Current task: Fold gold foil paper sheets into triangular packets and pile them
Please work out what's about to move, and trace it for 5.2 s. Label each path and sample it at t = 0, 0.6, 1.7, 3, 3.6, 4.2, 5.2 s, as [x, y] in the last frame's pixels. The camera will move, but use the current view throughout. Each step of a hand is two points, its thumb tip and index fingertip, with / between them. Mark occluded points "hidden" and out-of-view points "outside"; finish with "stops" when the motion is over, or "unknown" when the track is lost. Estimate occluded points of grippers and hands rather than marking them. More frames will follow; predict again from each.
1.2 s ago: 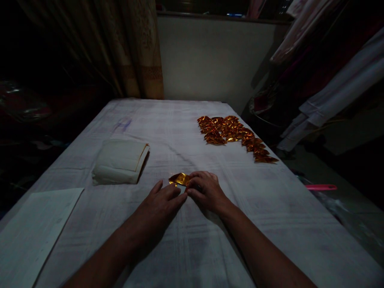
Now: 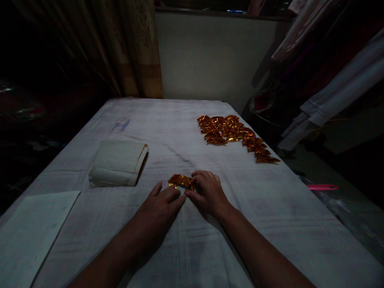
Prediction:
left hand: [170, 207]/[188, 198] [175, 204]/[186, 202] [170, 190]/[176, 186] [170, 196]/[172, 201] [170, 198]/[173, 197] [168, 194]/[172, 193] [167, 188]/[165, 194]
right hand: [188, 190]/[191, 185] [197, 184]/[196, 181] [188, 190]/[184, 187] [190, 197]/[190, 196] [190, 190]/[188, 191] [188, 190]/[186, 189] [187, 186]/[186, 188]

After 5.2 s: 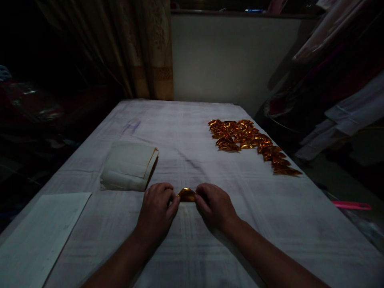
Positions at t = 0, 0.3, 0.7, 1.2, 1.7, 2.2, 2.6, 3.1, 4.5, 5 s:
gold foil triangular packet: [187, 194] [185, 194] [183, 194] [184, 194] [183, 193] [185, 193] [186, 187] [188, 176] stops
left hand: [177, 196]/[174, 202] [175, 196]/[174, 201] [172, 200]/[183, 191] [169, 200]/[182, 191] [169, 199]/[180, 192] [177, 196]/[178, 194] [175, 184]/[177, 190] [180, 171]/[180, 177] stops
right hand: [198, 195]/[196, 196] [195, 194]/[194, 197] [189, 210]/[183, 192] [193, 215]/[187, 190] [192, 214]/[186, 192] [197, 201]/[189, 190] [197, 185]/[190, 188] [196, 172]/[192, 173] [196, 172]/[191, 175] [197, 171]/[194, 175]

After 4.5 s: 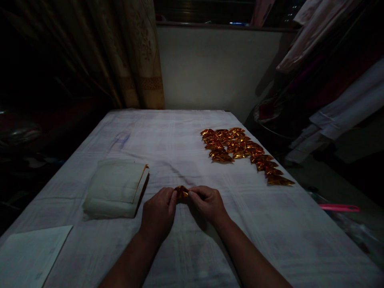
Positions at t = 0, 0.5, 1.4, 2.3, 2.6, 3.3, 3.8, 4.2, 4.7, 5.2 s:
gold foil triangular packet: [182, 194] [183, 195] [187, 191] [267, 183] [287, 193] [284, 188] [283, 189] [283, 188] [281, 185] [286, 188]
right hand: [190, 192]/[185, 194] [191, 191]/[188, 195] [198, 188]/[195, 190] [280, 188]/[277, 184] [303, 196]/[299, 193] [296, 191]/[293, 187] [300, 193]/[295, 183] [292, 188]/[286, 180] [283, 185]/[277, 179] [244, 186]/[237, 181]

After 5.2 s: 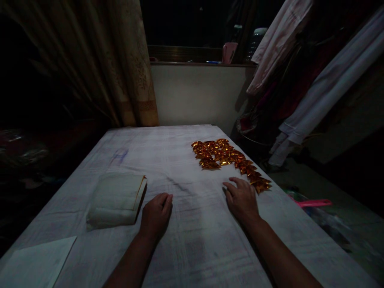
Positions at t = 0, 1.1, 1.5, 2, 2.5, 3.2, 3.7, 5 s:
gold foil sheet with pale backing: hidden [120, 193] [112, 183] [181, 211] [184, 214] [184, 214] [184, 214] [182, 218]
pale-backed foil sheet with gold edge: hidden hidden [94, 261] [94, 261] [102, 228] [104, 213] [99, 207] [110, 202]
left hand: [170, 197]/[169, 207] [120, 205]/[119, 194] [113, 201]/[118, 191] [173, 227]/[174, 213] [128, 209]/[127, 197] [116, 205]/[112, 196] [107, 198]/[106, 194] [175, 224]/[182, 218]
right hand: [229, 189]/[224, 184] [208, 198]/[200, 195] [208, 201]/[201, 198] [210, 200]/[203, 194] [210, 199]/[203, 194] [209, 200]/[203, 197] [209, 200]/[203, 198] [208, 197]/[203, 194]

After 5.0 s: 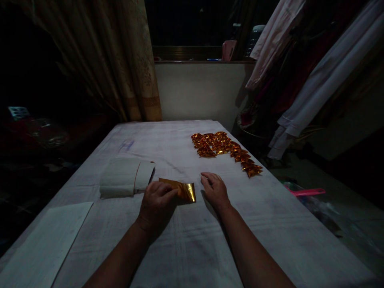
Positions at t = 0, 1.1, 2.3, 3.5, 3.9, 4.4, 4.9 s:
gold foil sheet with pale backing: [178, 192] [182, 191] [182, 203] [179, 199] [178, 206] stops
left hand: [172, 195]/[178, 191] [168, 199]/[172, 192] [172, 208]/[183, 201] [172, 199]/[171, 195] [172, 196]/[168, 203] [173, 197]/[172, 204] [172, 198]/[172, 204]
right hand: [203, 178]/[199, 176] [198, 186]/[192, 176] [189, 206]/[181, 205] [183, 203]/[181, 197] [182, 196]/[184, 201] stops

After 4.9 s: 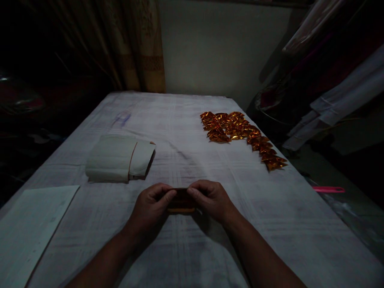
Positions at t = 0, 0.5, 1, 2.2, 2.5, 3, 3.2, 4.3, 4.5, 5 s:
gold foil sheet with pale backing: [181, 200] [183, 191] [183, 191] [184, 190] [187, 189] [185, 189] [186, 189] [189, 189] stops
left hand: [175, 191]/[174, 198] [173, 185]/[175, 178] [175, 189]/[182, 185] [176, 194]/[181, 185] [178, 200]/[181, 184] [179, 201]/[184, 185] [179, 202]/[183, 185] [181, 202]/[182, 206] [183, 201]/[181, 205] [183, 193]/[178, 198]
right hand: [188, 190]/[187, 198] [189, 180]/[189, 184] [183, 199]/[177, 193] [184, 209]/[178, 203] [201, 208]/[194, 201] [185, 215]/[182, 193] [193, 213]/[192, 191] [196, 200]/[193, 198] [197, 197]/[194, 197] [200, 191]/[200, 195]

